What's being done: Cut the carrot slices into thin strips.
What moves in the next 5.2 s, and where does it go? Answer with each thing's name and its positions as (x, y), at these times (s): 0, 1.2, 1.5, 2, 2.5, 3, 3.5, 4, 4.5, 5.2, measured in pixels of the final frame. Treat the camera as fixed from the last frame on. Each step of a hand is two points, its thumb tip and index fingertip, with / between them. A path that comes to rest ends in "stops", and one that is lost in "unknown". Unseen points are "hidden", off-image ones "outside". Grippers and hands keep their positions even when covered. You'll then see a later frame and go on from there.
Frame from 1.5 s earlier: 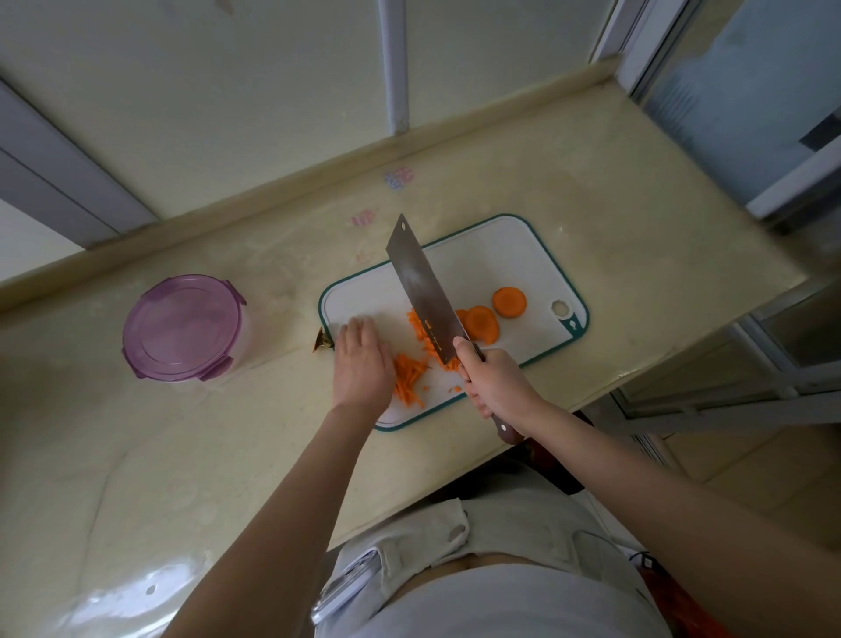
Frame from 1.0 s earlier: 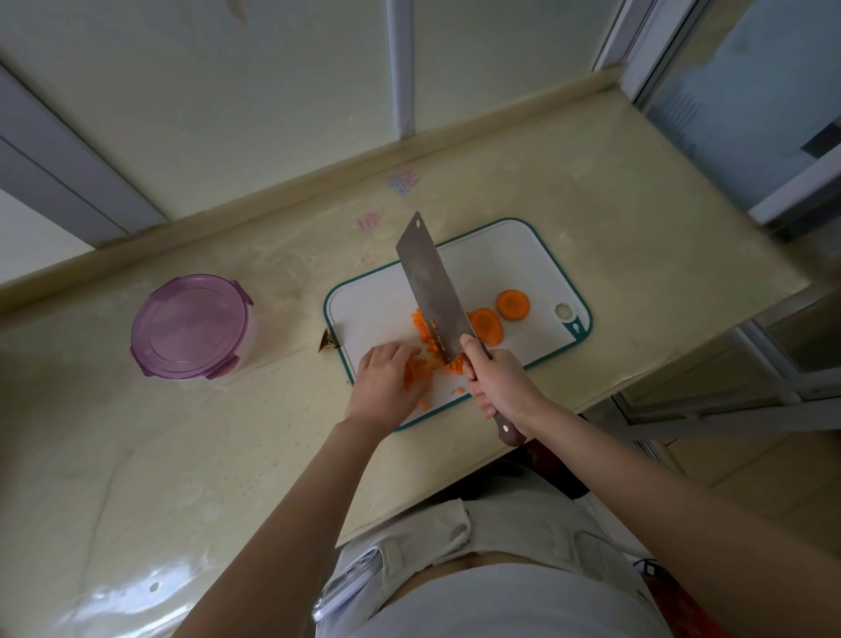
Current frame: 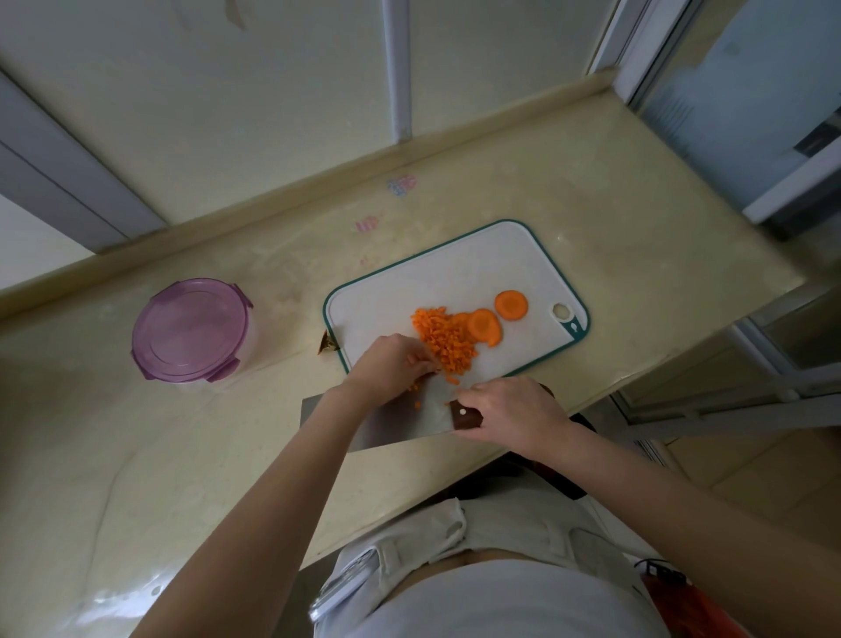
steel cleaver with brown handle: (414, 417) (440, 317) (437, 316) (438, 315) (438, 317) (437, 322) (437, 327) (434, 329) (425, 327) (423, 319)
bunch of thin carrot strips: (413, 383) (410, 369) (414, 373) (407, 379) (411, 372) (409, 371) (413, 374) (414, 363) stops
left hand: (429, 362)/(427, 361) (429, 371)/(439, 350) (419, 354)/(409, 347) (393, 396)/(434, 357) (392, 390)/(415, 369) (406, 387)/(410, 370) (419, 394)/(422, 361) (420, 371)/(413, 366) (416, 367)/(416, 366) (416, 362)/(415, 367)
right hand: (454, 442)/(468, 414) (450, 356)/(474, 381) (449, 357)/(476, 383) (448, 355)/(466, 384) (449, 356)/(462, 383) (448, 360)/(460, 393) (446, 364)/(461, 396) (443, 366)/(458, 398) (437, 363)/(460, 395) (437, 350)/(454, 382)

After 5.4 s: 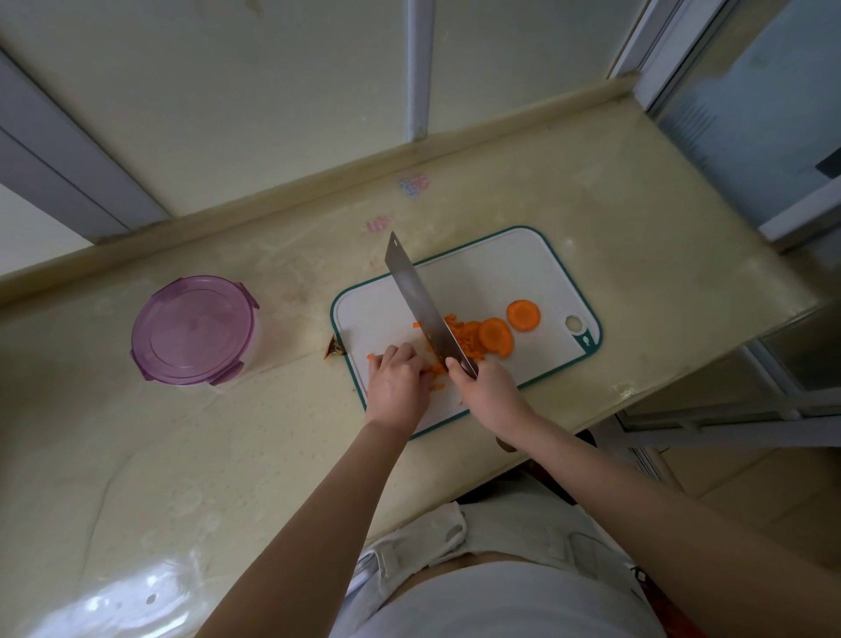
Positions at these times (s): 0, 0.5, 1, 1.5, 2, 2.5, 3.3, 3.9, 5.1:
steel cleaver with brown handle: (435, 325) (428, 335) (432, 323) (435, 346) (425, 340) (431, 334) (426, 344) (422, 337) (414, 347)
left hand: (423, 368)/(420, 372) (423, 371)/(422, 375) (423, 374)/(425, 371) (424, 372)/(424, 369) (424, 371)/(426, 368) (421, 375)/(422, 370) (418, 378)/(420, 376) (419, 381)/(422, 373) (416, 388)/(418, 374)
right hand: (447, 360)/(464, 393) (440, 371)/(460, 402) (445, 358)/(456, 390) (450, 383)/(470, 414) (444, 376)/(468, 403) (445, 368)/(458, 398) (440, 378)/(457, 406) (440, 371)/(459, 399) (435, 381)/(458, 408)

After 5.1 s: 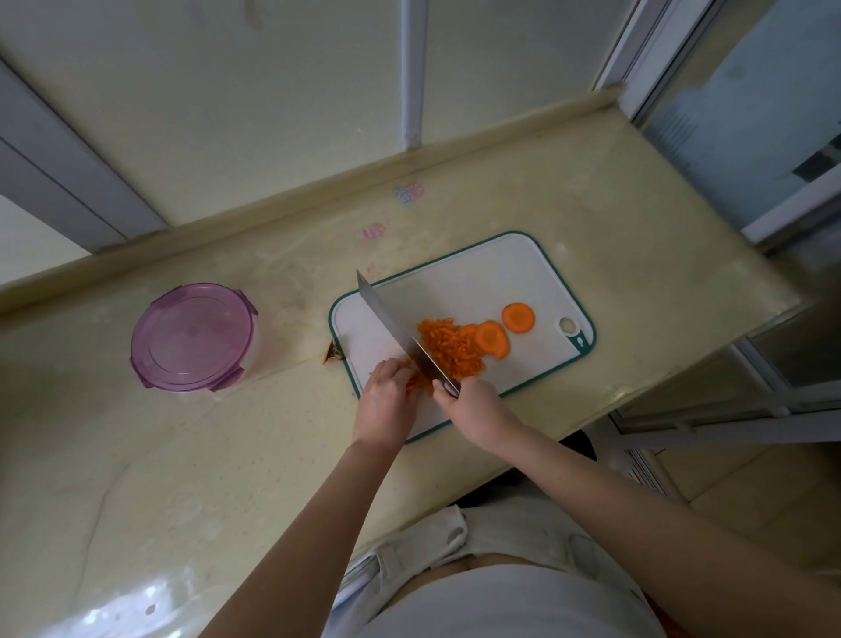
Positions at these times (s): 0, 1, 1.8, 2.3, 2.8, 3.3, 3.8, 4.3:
left hand: (415, 391)/(417, 378) (415, 391)/(403, 365) (414, 399)/(410, 383) (414, 384)/(404, 359) (405, 389)/(405, 378) (409, 395)/(406, 386) (407, 385)/(404, 360) (397, 411)/(399, 397)
right hand: (434, 384)/(457, 409) (438, 389)/(466, 413) (437, 382)/(459, 408) (440, 382)/(460, 407) (432, 391)/(457, 417) (428, 380)/(447, 407) (437, 377)/(452, 404) (433, 397)/(457, 427)

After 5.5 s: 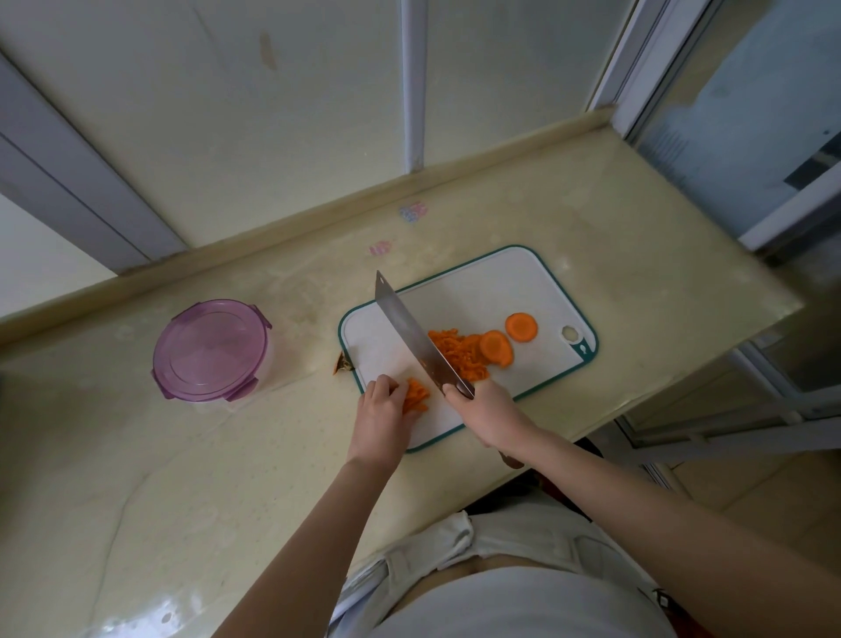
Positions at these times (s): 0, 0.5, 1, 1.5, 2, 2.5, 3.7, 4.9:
steel cleaver with brown handle: (427, 351) (414, 368) (406, 358) (428, 347) (422, 359) (411, 361) (423, 361) (416, 357)
left hand: (415, 405)/(406, 382) (414, 421)/(407, 402) (413, 419)/(407, 401) (414, 417)/(412, 387) (407, 425)/(406, 392) (407, 437)/(411, 405) (418, 394)/(412, 376) (416, 396)/(411, 391)
right hand: (444, 385)/(462, 412) (435, 402)/(457, 426) (432, 390)/(455, 413) (446, 381)/(464, 406) (440, 393)/(462, 419) (431, 395)/(448, 420) (442, 395)/(463, 421) (440, 392)/(466, 414)

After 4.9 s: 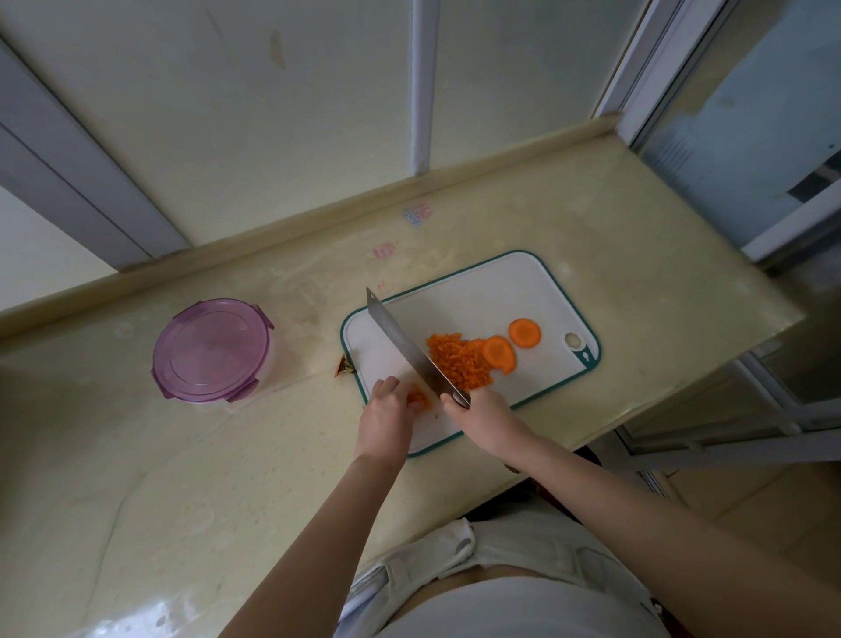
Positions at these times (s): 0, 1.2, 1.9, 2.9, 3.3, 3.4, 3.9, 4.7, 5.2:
steel cleaver with brown handle: (419, 362) (412, 371) (423, 364) (413, 378) (405, 376) (411, 374) (421, 361) (415, 379) (407, 374)
left hand: (418, 400)/(412, 395) (409, 404)/(409, 397) (412, 402)/(410, 392) (406, 415)/(409, 413) (403, 416)/(407, 417) (404, 416)/(407, 415) (405, 408)/(407, 404) (395, 403)/(404, 402) (394, 411)/(403, 409)
right hand: (443, 397)/(469, 420) (435, 405)/(459, 430) (446, 399)/(471, 423) (435, 412)/(462, 438) (427, 412)/(454, 439) (432, 408)/(458, 433) (441, 395)/(465, 419) (435, 414)/(462, 440) (428, 407)/(454, 432)

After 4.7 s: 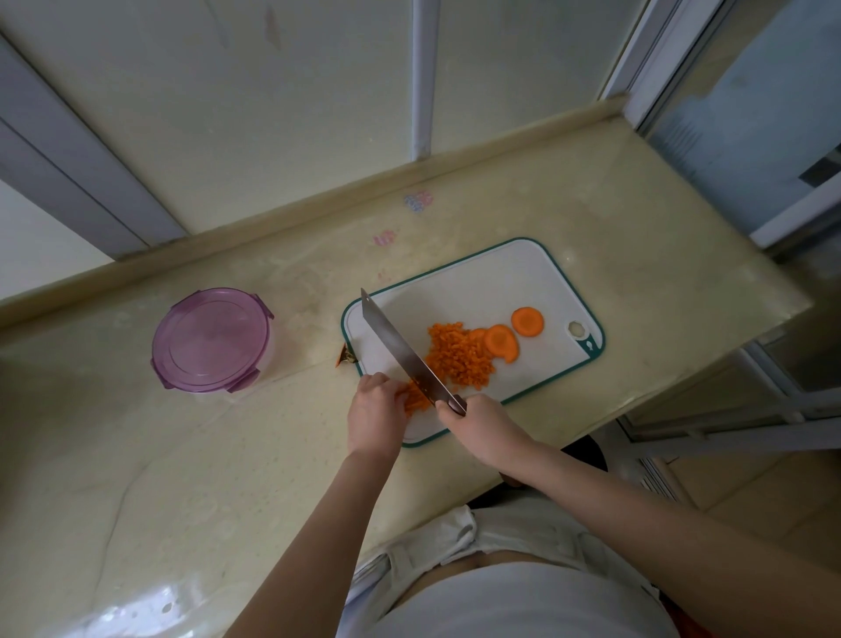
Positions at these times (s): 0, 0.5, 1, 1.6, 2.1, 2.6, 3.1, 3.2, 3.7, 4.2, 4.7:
steel cleaver with brown handle: (417, 368) (409, 364) (419, 345) (413, 371) (401, 367) (409, 360) (418, 354) (416, 360) (407, 371) (406, 368) (401, 362)
left hand: (397, 393)/(406, 391) (396, 400)/(404, 399) (400, 389)/(405, 381) (408, 409)/(400, 382) (409, 426)/(403, 403) (410, 421)/(406, 404) (406, 400)/(396, 377) (402, 400)/(397, 386) (399, 405)/(400, 408) (400, 408)/(399, 411) (405, 401)/(401, 405)
right hand: (437, 403)/(465, 430) (430, 397)/(456, 422) (439, 381)/(462, 408) (431, 405)/(457, 433) (422, 400)/(447, 427) (430, 391)/(450, 420) (437, 387)/(461, 415) (435, 394)/(457, 420) (427, 405)/(450, 433) (426, 404)/(450, 432) (421, 394)/(445, 422)

